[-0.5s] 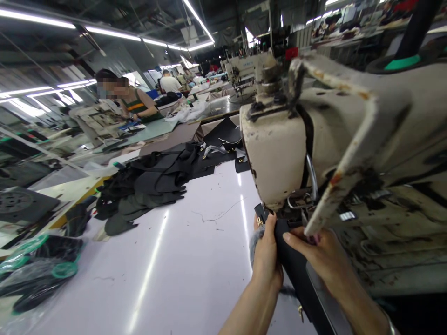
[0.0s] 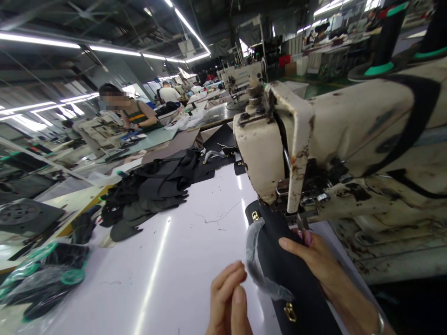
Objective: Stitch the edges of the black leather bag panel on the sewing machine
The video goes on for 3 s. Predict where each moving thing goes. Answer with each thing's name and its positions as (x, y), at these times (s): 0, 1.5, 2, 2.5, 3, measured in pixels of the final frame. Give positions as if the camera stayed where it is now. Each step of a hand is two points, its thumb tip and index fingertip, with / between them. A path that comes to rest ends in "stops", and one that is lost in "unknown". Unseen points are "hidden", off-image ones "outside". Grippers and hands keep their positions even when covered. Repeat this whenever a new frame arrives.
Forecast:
black leather bag panel with wrapped handle: (286, 270) (289, 273) (289, 269) (284, 262) (285, 253)
small pink-handled scissors: (305, 233) (319, 239) (319, 241) (322, 240) (319, 231)
left hand: (239, 272)/(237, 263) (288, 251)/(284, 250) (285, 239)/(282, 235) (271, 219)/(279, 221) (271, 217)/(284, 216)
right hand: (280, 240)/(280, 243) (288, 242)/(289, 246) (291, 241)/(291, 249) (290, 238)/(293, 253) (288, 232)/(293, 243)

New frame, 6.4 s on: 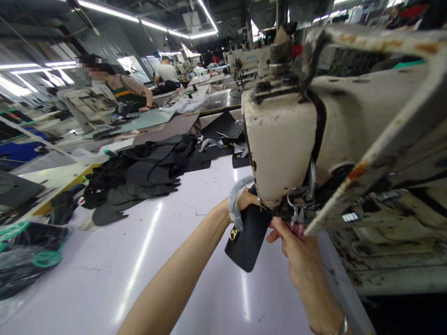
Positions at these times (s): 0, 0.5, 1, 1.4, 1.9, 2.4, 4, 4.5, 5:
black leather bag panel with wrapped handle: hidden (253, 226) (259, 234) (261, 235) (264, 236) (265, 234) stops
small pink-handled scissors: hidden (295, 228) (296, 231) (300, 231) (299, 229) (301, 228) (311, 238) stops

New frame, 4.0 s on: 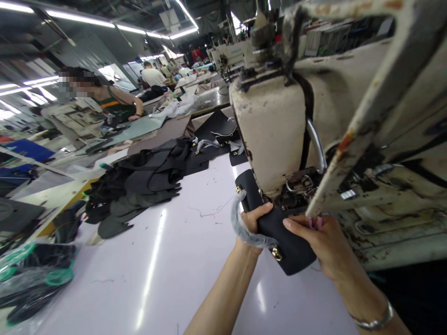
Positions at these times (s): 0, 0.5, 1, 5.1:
small pink-handled scissors: (315, 222) (314, 226) (314, 226) (320, 207)
left hand: (275, 204)/(272, 194) (276, 202)/(271, 188) (274, 201)/(274, 189) (269, 213)/(274, 208)
right hand: (282, 222)/(282, 225) (285, 222)/(283, 230) (284, 221)/(283, 224) (296, 213)/(299, 215)

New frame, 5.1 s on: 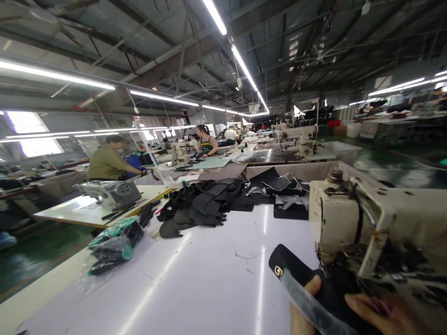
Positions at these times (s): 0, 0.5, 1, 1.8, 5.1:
black leather bag panel with wrapped handle: (323, 294) (330, 302) (329, 299) (325, 297) (291, 251)
small pink-handled scissors: (379, 303) (384, 306) (378, 297) (389, 319) (341, 300)
left hand: (314, 276)/(319, 276) (321, 275)/(315, 270) (324, 273)/(311, 266) (325, 270)/(320, 267) (291, 231)/(293, 233)
right hand: (346, 296)/(350, 302) (350, 295)/(353, 305) (352, 289)/(367, 318) (345, 295)/(351, 321) (317, 273)/(316, 299)

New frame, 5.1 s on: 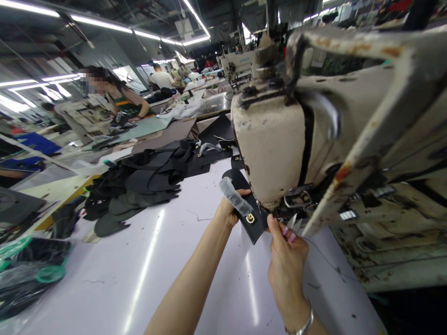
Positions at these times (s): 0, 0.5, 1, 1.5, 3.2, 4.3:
black leather bag panel with wrapped handle: (246, 205) (243, 242) (241, 249) (235, 247) (240, 237) (234, 231)
small pink-handled scissors: (291, 232) (302, 245) (308, 242) (308, 239) (308, 245) (288, 232)
left hand: (245, 183)/(248, 185) (240, 247)/(233, 236) (251, 277)/(250, 305) (269, 241)/(268, 220) unknown
right hand: (270, 217)/(271, 238) (278, 232)/(288, 259) (282, 232)/(289, 252) (280, 232)/(293, 252) (281, 230)/(277, 243) (269, 216)/(261, 233)

